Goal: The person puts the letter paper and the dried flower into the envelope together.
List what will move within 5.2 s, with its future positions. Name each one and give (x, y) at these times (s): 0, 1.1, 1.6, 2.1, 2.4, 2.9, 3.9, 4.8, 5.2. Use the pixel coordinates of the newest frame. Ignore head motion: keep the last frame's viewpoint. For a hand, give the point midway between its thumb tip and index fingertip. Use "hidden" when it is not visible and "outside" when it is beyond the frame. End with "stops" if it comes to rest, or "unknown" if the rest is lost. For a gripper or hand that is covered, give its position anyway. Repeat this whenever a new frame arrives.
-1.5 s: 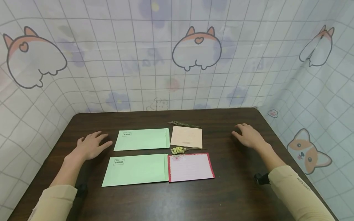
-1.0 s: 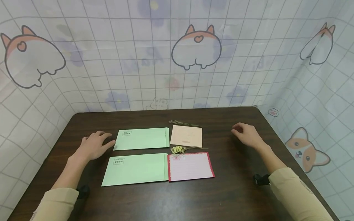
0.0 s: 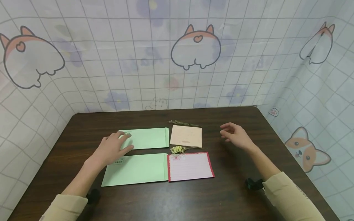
left hand: (134, 140) (151, 153) (153, 159) (154, 165) (153, 167) (154, 166) (152, 165) stops
right hand: (219, 129) (196, 140) (183, 147) (172, 157) (168, 160) (165, 161) (162, 163) (174, 158) (189, 154)

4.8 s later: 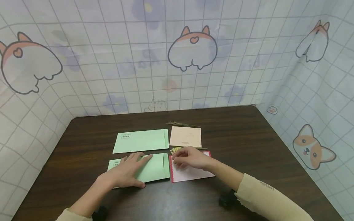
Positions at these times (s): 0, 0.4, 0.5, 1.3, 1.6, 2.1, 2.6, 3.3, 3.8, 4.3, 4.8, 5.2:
red-bordered letter paper: (192, 166) (192, 166) (192, 166) (192, 166) (192, 166) (192, 166) (191, 167) (191, 162) (185, 163) (185, 166) (180, 166) (178, 165)
right hand: (173, 159) (189, 155) (192, 154) (205, 151) (205, 152) (205, 154) (206, 153) (208, 147) (202, 149) (201, 151) (196, 150) (194, 150)

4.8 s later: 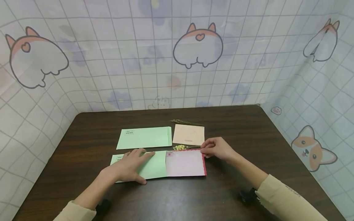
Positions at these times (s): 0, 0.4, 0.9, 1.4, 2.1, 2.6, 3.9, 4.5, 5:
red-bordered letter paper: (184, 163) (182, 163) (180, 162) (179, 162) (176, 162) (174, 162) (171, 163) stops
right hand: (200, 149) (198, 148) (196, 148) (195, 147) (193, 148) (192, 149) (187, 151) (183, 150) (179, 151)

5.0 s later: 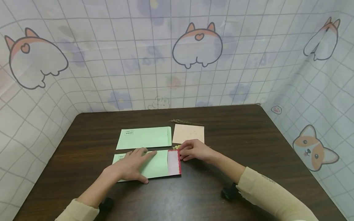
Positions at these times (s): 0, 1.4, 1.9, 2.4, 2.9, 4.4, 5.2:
yellow dried flower sprig: (177, 147) (177, 147) (177, 147) (177, 147) (177, 147) (177, 147) (186, 149)
right hand: (179, 150) (171, 151) (170, 152) (170, 153) (183, 151) (206, 143) (204, 146)

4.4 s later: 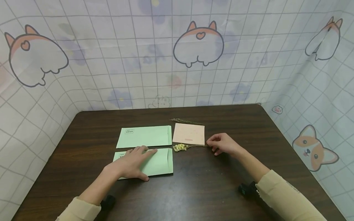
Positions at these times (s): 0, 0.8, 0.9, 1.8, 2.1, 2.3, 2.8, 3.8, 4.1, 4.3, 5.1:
yellow dried flower sprig: (187, 147) (187, 148) (187, 149) (188, 147) (188, 147) (188, 149) (186, 150) (178, 157) (176, 158) stops
right hand: (206, 142) (204, 146) (204, 146) (206, 147) (206, 147) (207, 148) (206, 149) (197, 153) (194, 154) (192, 154) (188, 154)

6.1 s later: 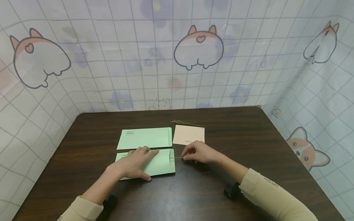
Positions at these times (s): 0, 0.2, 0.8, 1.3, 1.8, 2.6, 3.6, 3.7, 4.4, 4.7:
left hand: (156, 162) (156, 162) (157, 162) (158, 162) (158, 162) (158, 162) (158, 150) (157, 148) (156, 136) (153, 136)
right hand: (182, 157) (183, 156) (180, 155) (176, 154) (174, 156) (174, 156) (176, 150) (174, 148) (170, 133) (170, 132)

